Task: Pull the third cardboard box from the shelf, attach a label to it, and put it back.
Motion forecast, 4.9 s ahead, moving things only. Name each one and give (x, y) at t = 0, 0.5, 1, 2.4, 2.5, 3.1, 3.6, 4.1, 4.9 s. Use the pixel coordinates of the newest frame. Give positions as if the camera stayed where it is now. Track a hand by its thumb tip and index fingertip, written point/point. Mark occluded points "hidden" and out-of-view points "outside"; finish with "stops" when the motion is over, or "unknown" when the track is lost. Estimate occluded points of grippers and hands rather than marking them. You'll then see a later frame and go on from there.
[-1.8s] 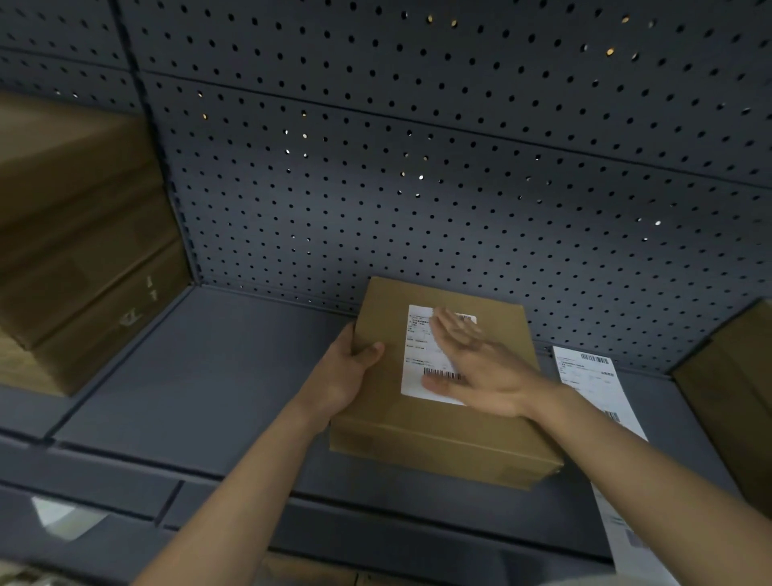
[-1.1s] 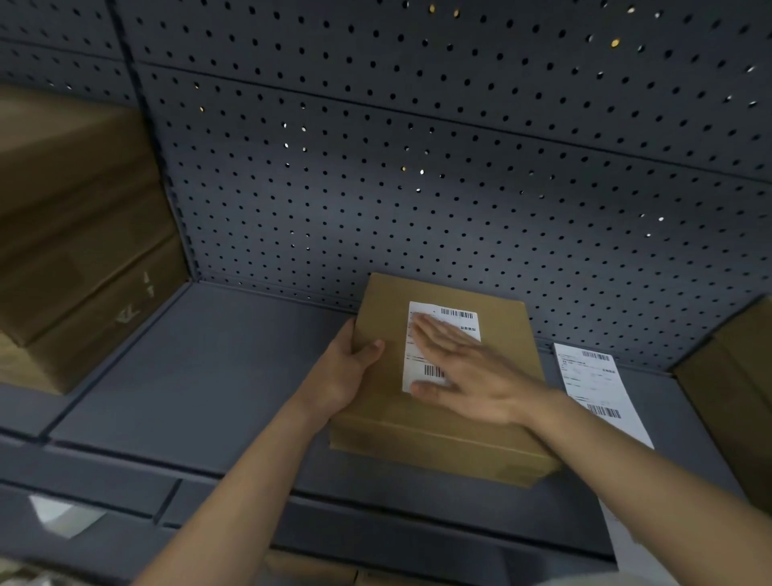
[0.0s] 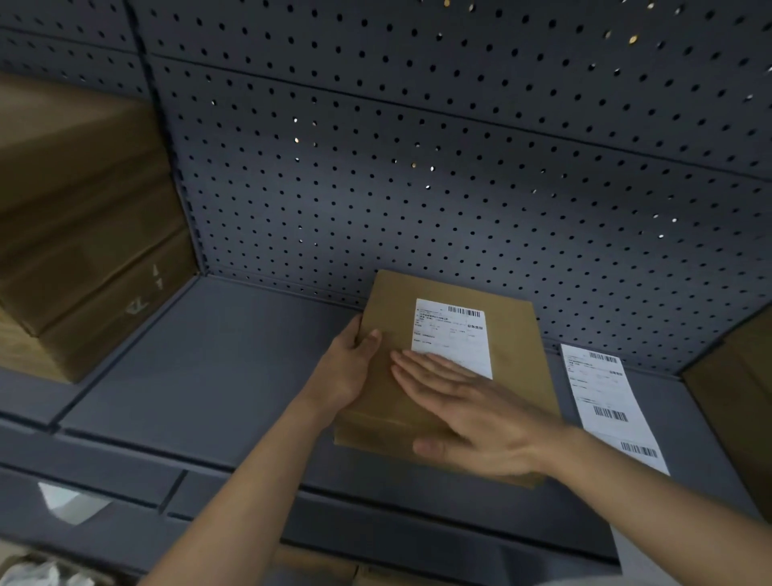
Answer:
cardboard box with shipping label: (451, 375) (451, 375) (451, 375) (654, 381) (745, 398) outside outside outside outside
left hand: (378, 326)/(389, 321) (381, 326)/(388, 319) (360, 314)/(353, 307) (572, 456)/(574, 389) (687, 498)/(681, 416) outside outside outside outside
right hand: (409, 444)/(393, 359) (418, 334)/(419, 293) (527, 331)/(546, 299) outside outside outside outside outside outside

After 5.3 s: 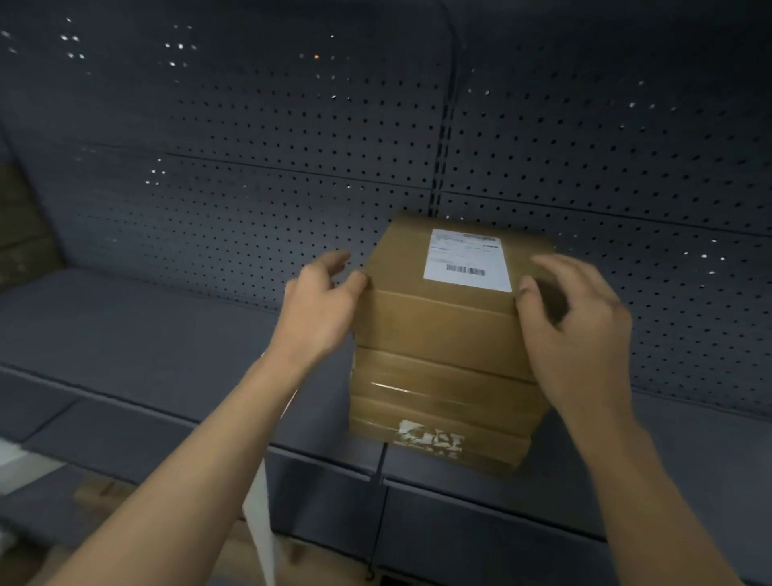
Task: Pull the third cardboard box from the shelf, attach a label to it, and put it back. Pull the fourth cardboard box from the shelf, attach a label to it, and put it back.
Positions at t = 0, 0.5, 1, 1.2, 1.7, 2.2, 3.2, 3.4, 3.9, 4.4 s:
left hand: (359, 268)/(348, 245) outside outside outside outside outside outside outside outside outside
right hand: (530, 279)/(532, 257) (145, 320)/(151, 297) outside outside outside outside outside outside outside outside

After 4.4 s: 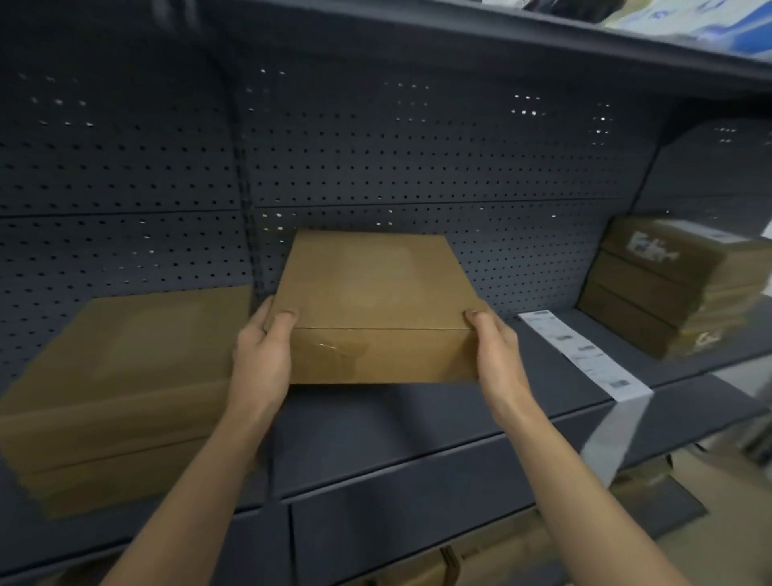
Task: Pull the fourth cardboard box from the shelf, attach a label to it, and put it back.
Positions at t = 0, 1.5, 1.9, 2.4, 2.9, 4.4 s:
plain cardboard box: (376, 308) (482, 336) (480, 350) (476, 351) (470, 353) (470, 353)
white shipping label: (607, 372) (607, 372) (607, 372) (607, 372) (607, 372) (611, 344)
left hand: (295, 302)/(292, 295) (467, 352)/(451, 332) (458, 364)/(449, 346) (462, 355)/(441, 335) (562, 337)/(564, 320) (626, 362)/(638, 348)
right hand: (471, 309)/(459, 305) (550, 334)/(539, 321) (545, 345)/(536, 333) (540, 340)/(528, 336) (603, 349)/(595, 343) (637, 352)/(628, 348)

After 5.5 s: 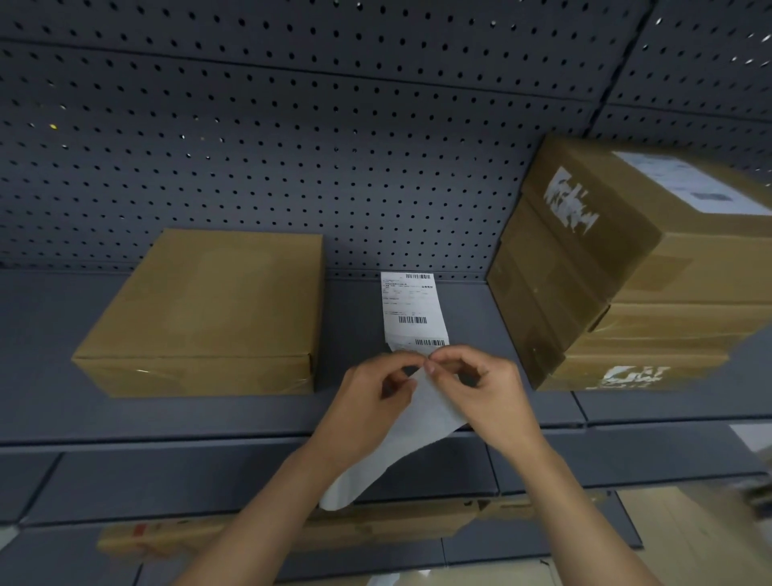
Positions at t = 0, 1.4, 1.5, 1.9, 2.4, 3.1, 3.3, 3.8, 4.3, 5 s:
strip of label backing paper: (416, 405) (439, 418) (436, 417) (418, 403) (408, 390) (416, 407) (428, 375) stops
white shipping label: (425, 350) (450, 339) (450, 334) (445, 313) (463, 289) (495, 253) (439, 263) (282, 251) (190, 234) (196, 235)
left hand: (413, 384)/(435, 366) (408, 379)/(411, 384) (403, 380)/(403, 389) (382, 394)/(384, 402) (362, 408)/(360, 420) (383, 421)/(375, 431) (366, 362)/(377, 364) (247, 279)/(260, 292) (150, 249)/(168, 254) (153, 255)/(170, 247)
right hand: (430, 369)/(425, 365) (473, 322)/(464, 323) (476, 315)/(468, 314) (473, 275)/(466, 281) (516, 234)/(506, 236) (549, 221)/(539, 216) (472, 235)/(463, 234) (235, 323)/(246, 301) (227, 243)/(232, 247) (235, 244)/(235, 253)

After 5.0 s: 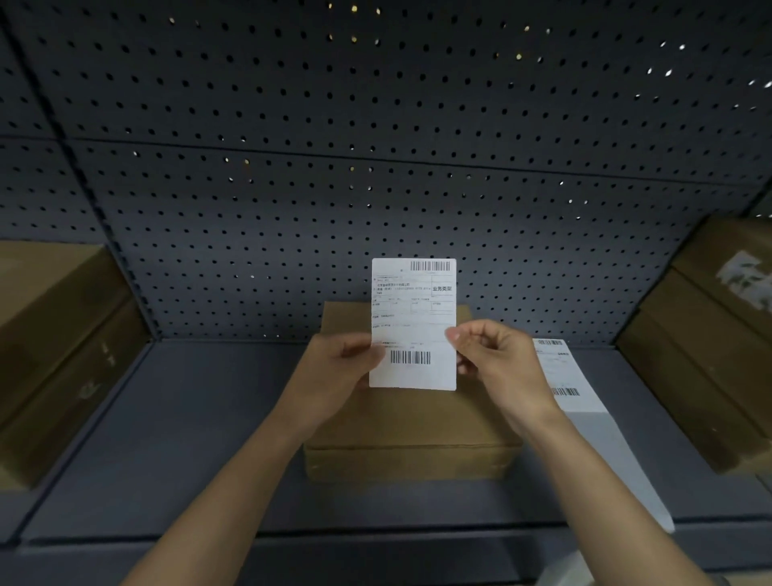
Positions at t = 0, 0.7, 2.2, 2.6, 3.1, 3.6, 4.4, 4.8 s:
white shipping label: (414, 324) (417, 331) (410, 345) (411, 345) (408, 359) stops
left hand: (380, 345)/(397, 338) (382, 347)/(382, 335) (390, 385)/(383, 315) (387, 383)/(378, 315) (385, 384)/(354, 331) (384, 373)/(344, 328) (372, 316)/(341, 312) (372, 315)/(344, 314)
right hand: (450, 332)/(446, 340) (445, 337)/(445, 343) (439, 364)/(443, 358) (441, 363)/(444, 358) (436, 373)/(448, 338) (434, 371)/(446, 337) (425, 315)/(437, 316) (426, 314)/(435, 315)

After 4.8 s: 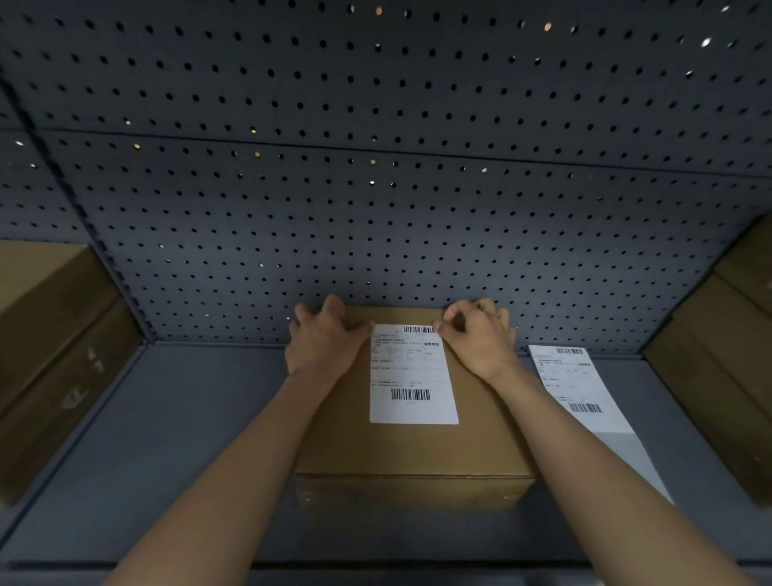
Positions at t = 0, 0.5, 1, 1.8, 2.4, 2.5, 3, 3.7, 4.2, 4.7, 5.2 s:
left hand: (374, 322)/(344, 320) (358, 360)/(328, 332) (355, 361)/(342, 344) (350, 359)/(340, 345) (337, 355)/(331, 335) (336, 356)/(333, 336) (337, 354)/(331, 336) (324, 351)/(332, 331) (325, 353)/(334, 338) (326, 352)/(326, 336) (326, 353)/(333, 339)
right hand: (433, 320)/(443, 322) (433, 394)/(421, 367) (411, 409)/(409, 346) (403, 495)/(388, 386) (387, 376)/(385, 316) (384, 374)/(382, 314) (402, 521)/(366, 398) (365, 381)/(362, 314) (398, 545)/(356, 414) (367, 375)/(366, 314) (381, 540)/(356, 406)

